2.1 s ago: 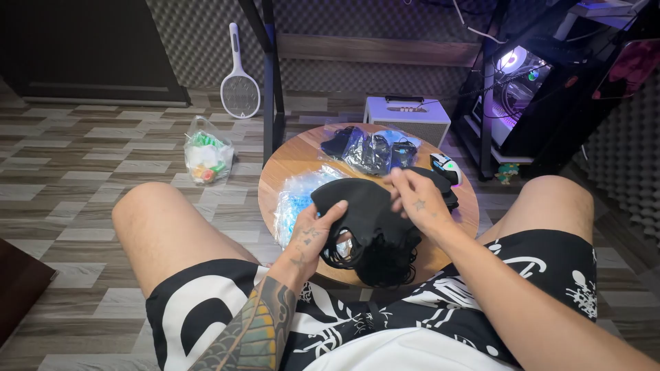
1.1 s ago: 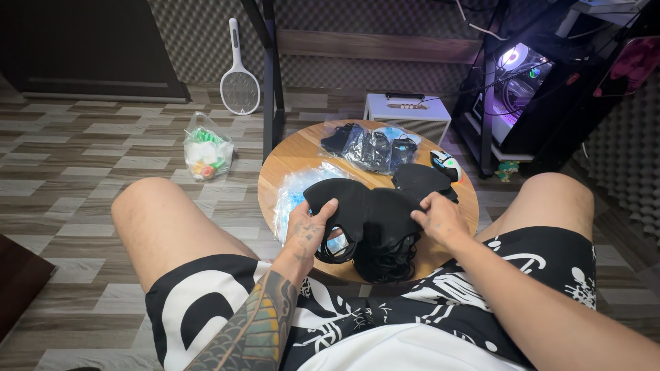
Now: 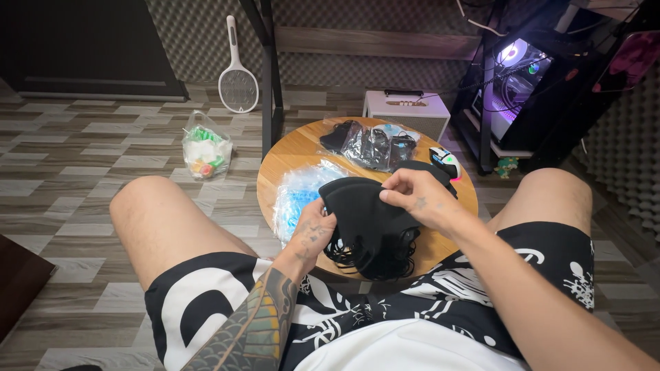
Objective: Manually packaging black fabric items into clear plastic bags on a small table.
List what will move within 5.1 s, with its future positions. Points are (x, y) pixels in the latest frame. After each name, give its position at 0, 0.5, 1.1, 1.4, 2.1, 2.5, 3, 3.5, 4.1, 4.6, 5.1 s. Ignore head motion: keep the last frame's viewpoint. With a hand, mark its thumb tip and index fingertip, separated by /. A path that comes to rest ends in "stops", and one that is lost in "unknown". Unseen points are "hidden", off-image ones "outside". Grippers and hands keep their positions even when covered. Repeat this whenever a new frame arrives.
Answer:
stack of black face masks: (345, 206) (356, 209) (362, 210) (361, 213) (358, 207) (324, 200) (327, 201) (327, 202) (347, 208) (366, 206) (393, 189)
black face mask: hidden hidden hidden hidden hidden (383, 211) (387, 211) (396, 203) (370, 207) (370, 206) hidden
left hand: (352, 197)/(348, 199) (358, 188)/(361, 202) (333, 175)/(351, 175) (323, 174)/(341, 172) (360, 200)/(358, 203) (322, 192)/(316, 195) (325, 194)/(319, 197) (323, 194)/(320, 198) (363, 202)/(358, 206) (356, 187)/(358, 197) (332, 183)/(334, 185)
right hand: (384, 196)/(383, 191) (382, 195)/(384, 184) (380, 183)/(371, 183) (377, 188)/(366, 194) (368, 180)/(361, 177) (402, 206)/(406, 197) (406, 212)/(412, 206) (408, 188)/(402, 188) (373, 185)/(374, 175) (375, 175)/(381, 168) (392, 174)/(399, 186)

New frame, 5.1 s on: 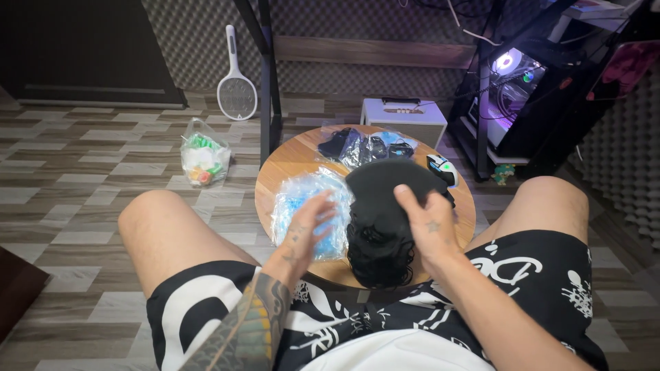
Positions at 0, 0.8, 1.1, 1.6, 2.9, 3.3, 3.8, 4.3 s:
stack of black face masks: (390, 196) (402, 209) (391, 211) (396, 201) (404, 193) (392, 211) (396, 192) (370, 172)
clear plastic bag: hidden (312, 214) (309, 192) (347, 164) (381, 208) (382, 207) (395, 189) (372, 167)
left hand: (330, 190)/(332, 192) (287, 221)/(278, 223) (309, 181)/(307, 176) (334, 162)/(317, 149) (390, 188)/(400, 140) (405, 184)/(406, 115) (395, 187)/(378, 169) (362, 161)/(359, 154)
right hand: (389, 181)/(396, 193) (410, 195)/(420, 200) (400, 196)/(397, 201) (408, 188)/(413, 194) (402, 183)/(396, 180) (400, 182)/(394, 188) (413, 174)/(408, 176) (472, 200)/(465, 208)

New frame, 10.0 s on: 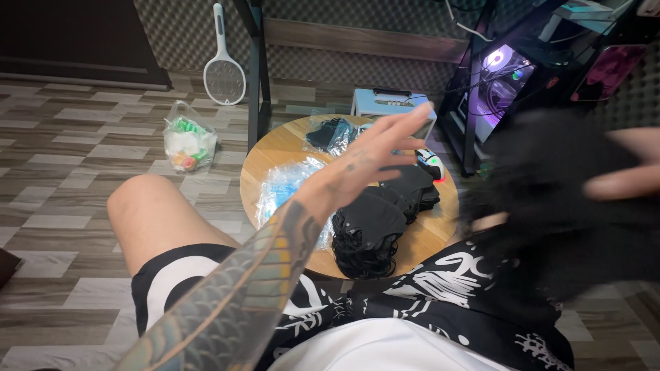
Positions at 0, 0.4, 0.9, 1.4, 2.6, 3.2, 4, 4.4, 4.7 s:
thick bundle of black face masks: hidden (409, 221) (415, 213) (423, 212) (421, 233) (384, 202) (382, 220) stops
black face mask: hidden hidden hidden hidden hidden hidden (379, 201) (386, 198) (368, 192)
left hand: (426, 110)/(413, 123) (409, 187)/(384, 153) (409, 187)/(376, 173) (416, 175)/(377, 164) (426, 229)/(394, 218) (367, 204)/(339, 199) (327, 209)/(329, 209) (331, 205)/(330, 208) (344, 183)/(343, 196)

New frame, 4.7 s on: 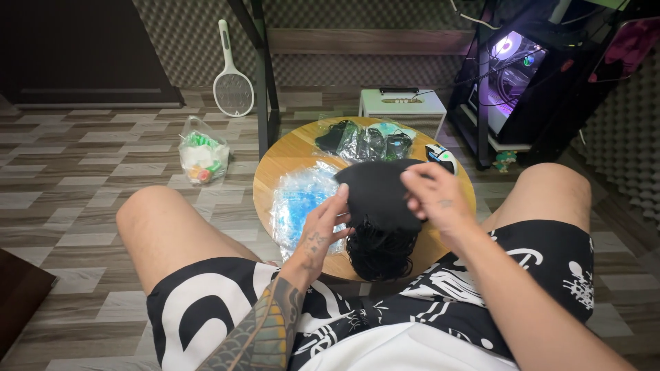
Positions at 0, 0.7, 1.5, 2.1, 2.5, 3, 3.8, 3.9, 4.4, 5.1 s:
black face mask: (377, 192) (333, 204) (337, 207) (330, 201) (337, 195) (357, 202) (339, 199) (339, 199) (338, 201) (326, 192)
black face mask: hidden (394, 199) (398, 199) (425, 185) (370, 198) (364, 202) hidden hidden hidden hidden
left hand: (352, 184)/(353, 197) (332, 200)/(329, 204) (339, 202)/(337, 205) (324, 197)/(324, 202) (349, 195)/(347, 196) (346, 197)/(357, 198) (336, 196)/(343, 204) (335, 197)/(343, 205) (333, 200)/(341, 206) (325, 196)/(331, 201)
right hand: (406, 175)/(407, 173) (408, 199)/(426, 185) (423, 198)/(435, 192) (458, 181)/(461, 181) (394, 186)/(400, 181) (387, 194)/(385, 193) (408, 201)/(426, 191) (411, 200)/(429, 190) (424, 191)/(435, 188) (417, 174)/(417, 176)

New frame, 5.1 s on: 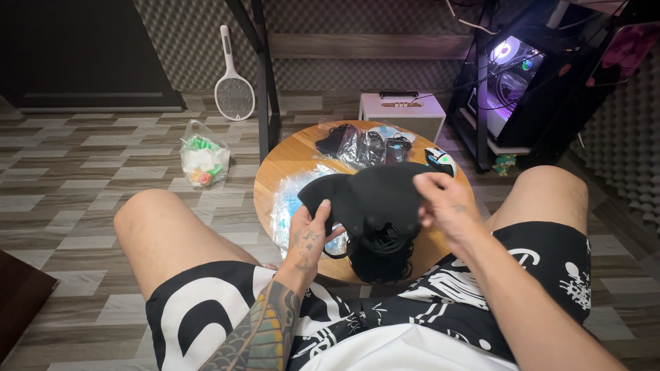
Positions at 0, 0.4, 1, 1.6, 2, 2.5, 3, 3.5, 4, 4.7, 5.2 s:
black face mask: (327, 196) (335, 196) (359, 207) (362, 208) (344, 200) (333, 204) (330, 204) (329, 200) (357, 206) (369, 210) (359, 207)
black face mask: (387, 194) (364, 208) (368, 211) hidden hidden hidden hidden hidden hidden hidden hidden
black face mask: hidden hidden hidden hidden hidden (395, 203) (397, 196) (370, 202) (362, 206) hidden hidden
left hand: (327, 200)/(332, 205) (353, 199)/(359, 203) (349, 194)/(359, 197) (327, 185)/(335, 181) (339, 196)/(341, 206) (326, 205)/(329, 213) (326, 206)/(330, 214) (340, 200)/(341, 208) (331, 179)/(355, 195) (332, 186)/(340, 179) (356, 192)/(365, 198)
right hand: (418, 178)/(418, 179) (384, 191)/(392, 184) (383, 184)/(383, 184) (380, 184)/(373, 177) (395, 174)/(391, 175) (414, 206)/(429, 195) (428, 189)/(435, 187) (400, 183)/(401, 183) (391, 192)/(392, 192) (398, 188)/(386, 185) (386, 179)/(370, 177)

